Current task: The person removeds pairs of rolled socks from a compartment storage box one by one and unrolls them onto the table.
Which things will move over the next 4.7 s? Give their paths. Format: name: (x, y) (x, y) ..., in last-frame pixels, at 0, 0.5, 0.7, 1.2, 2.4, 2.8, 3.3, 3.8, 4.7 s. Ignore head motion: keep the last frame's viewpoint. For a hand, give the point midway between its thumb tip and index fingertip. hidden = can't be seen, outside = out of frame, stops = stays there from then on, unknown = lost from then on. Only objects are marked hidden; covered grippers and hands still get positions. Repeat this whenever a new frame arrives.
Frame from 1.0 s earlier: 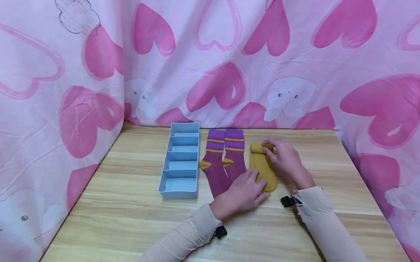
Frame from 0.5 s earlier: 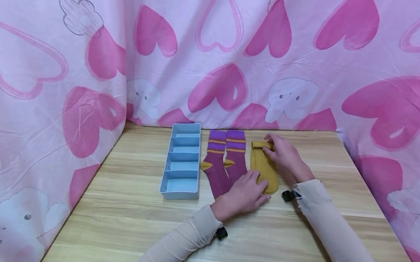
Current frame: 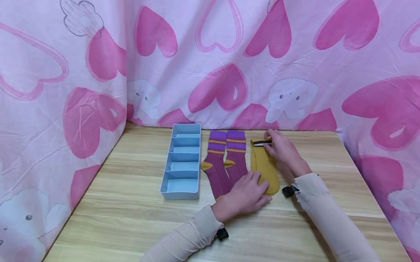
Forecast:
yellow sock with striped cuff: (265, 164) (267, 167) (267, 168) (268, 169) (269, 171) (270, 171) (271, 171) (282, 171) (286, 166)
left hand: (270, 194) (272, 201) (273, 203) (273, 205) (263, 188) (261, 180) (262, 180) (262, 181) (268, 190)
right hand: (267, 142) (264, 143) (264, 141) (263, 141) (272, 145) (274, 154) (278, 156) (290, 151) (284, 154)

